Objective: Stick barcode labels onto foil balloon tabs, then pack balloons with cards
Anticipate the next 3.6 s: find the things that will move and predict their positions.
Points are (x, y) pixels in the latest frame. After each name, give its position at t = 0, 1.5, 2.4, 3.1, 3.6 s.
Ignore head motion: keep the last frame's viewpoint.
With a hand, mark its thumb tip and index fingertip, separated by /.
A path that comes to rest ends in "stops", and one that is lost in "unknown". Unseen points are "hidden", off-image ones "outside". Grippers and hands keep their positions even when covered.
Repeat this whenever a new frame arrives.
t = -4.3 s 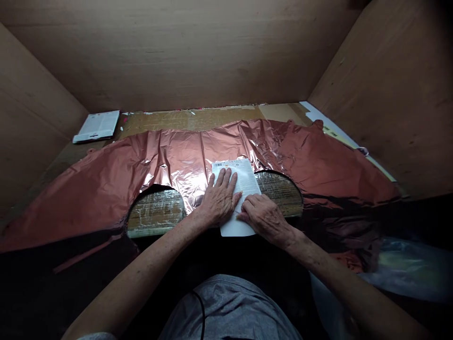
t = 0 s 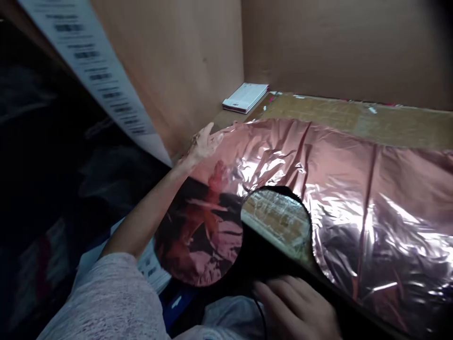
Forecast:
rose gold foil balloon: (365, 194) (417, 230) (402, 203) outside outside
left hand: (222, 135)/(214, 122) (227, 251)/(232, 232) outside/(452, 211) outside unknown
right hand: (253, 299)/(238, 289) (333, 149)/(340, 169) unknown

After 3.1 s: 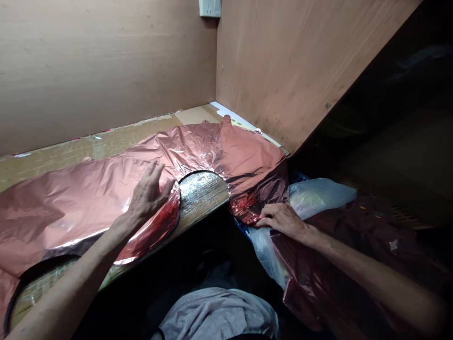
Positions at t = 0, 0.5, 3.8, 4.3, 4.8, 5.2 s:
rose gold foil balloon: (124, 191) (130, 194) (162, 150) (168, 207) (155, 186) (162, 184)
left hand: (176, 180)/(170, 166) (270, 206)/(265, 201) (136, 205)/(125, 190) (154, 239)/(167, 225) (135, 198)/(127, 188) (163, 228)/(155, 191)
right hand: (259, 218)/(263, 223) (271, 206)/(264, 205) (236, 128)/(236, 136) (217, 210)/(216, 196) (197, 183)/(206, 197) (205, 204)/(187, 193)

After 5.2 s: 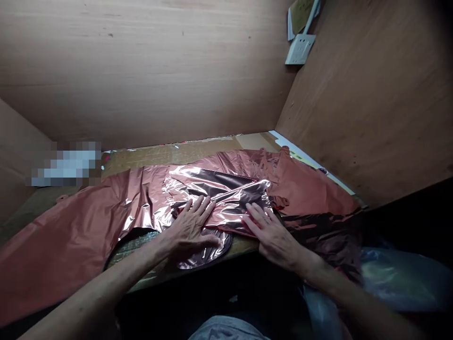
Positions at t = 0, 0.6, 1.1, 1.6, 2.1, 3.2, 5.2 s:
rose gold foil balloon: (223, 200) (219, 181) (223, 179) (222, 254) (211, 220) (205, 214) hidden
left hand: (217, 243)/(214, 204) (204, 179)/(187, 182) (232, 181)/(225, 168) (215, 284)/(226, 237) (197, 248)/(200, 232) (195, 226)/(187, 218) outside
right hand: (261, 235)/(245, 217) (249, 174)/(251, 180) (248, 176)/(252, 177) (242, 250)/(245, 253) (225, 231)/(225, 239) (208, 213)/(211, 211) unknown

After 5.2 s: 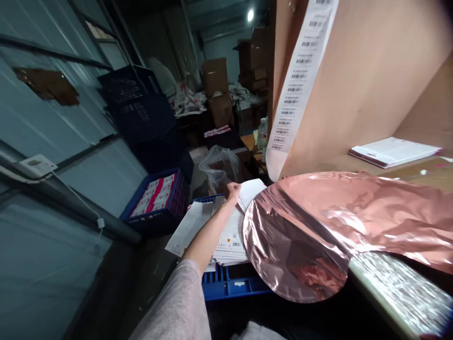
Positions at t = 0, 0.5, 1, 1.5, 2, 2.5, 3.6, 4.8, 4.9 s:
white printed card envelope: (250, 193) (243, 187) outside outside outside outside hidden hidden hidden
left hand: (244, 184)/(240, 184) (232, 163)/(231, 170) outside outside outside outside unknown

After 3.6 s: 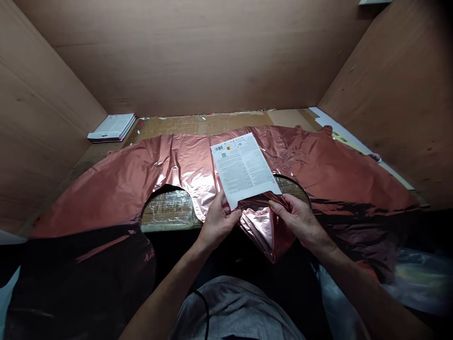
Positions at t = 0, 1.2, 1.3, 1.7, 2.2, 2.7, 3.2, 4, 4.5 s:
white printed card envelope: (244, 171) (233, 179) (234, 179) (229, 199) (238, 200) (241, 195) (241, 190) (241, 180) (233, 207)
left hand: (249, 209)/(242, 188) (220, 178)/(251, 179) (222, 173)/(250, 175) (212, 180)/(204, 196) (239, 191)/(236, 175) (246, 188)/(242, 172) (242, 216)/(241, 207) (233, 200)/(230, 198) (232, 230)/(232, 226)
right hand: (269, 201)/(271, 206) (222, 206)/(219, 198) (224, 202)/(222, 193) (243, 239)/(231, 238) (241, 184)/(233, 175) (248, 215)/(254, 217) (263, 224)/(252, 217) (247, 222)/(246, 203) (242, 243)/(238, 236)

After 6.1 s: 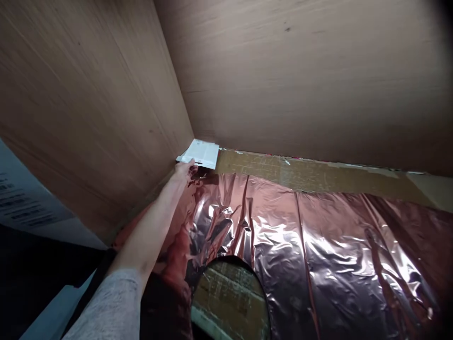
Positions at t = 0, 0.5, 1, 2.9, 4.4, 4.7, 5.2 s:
rose gold foil balloon: (326, 246) (326, 246) (318, 272) (306, 228) (293, 239) (303, 248) (281, 222)
left hand: (194, 153)/(195, 157) (187, 183)/(183, 180) outside/(109, 330) outside/(363, 278) unknown

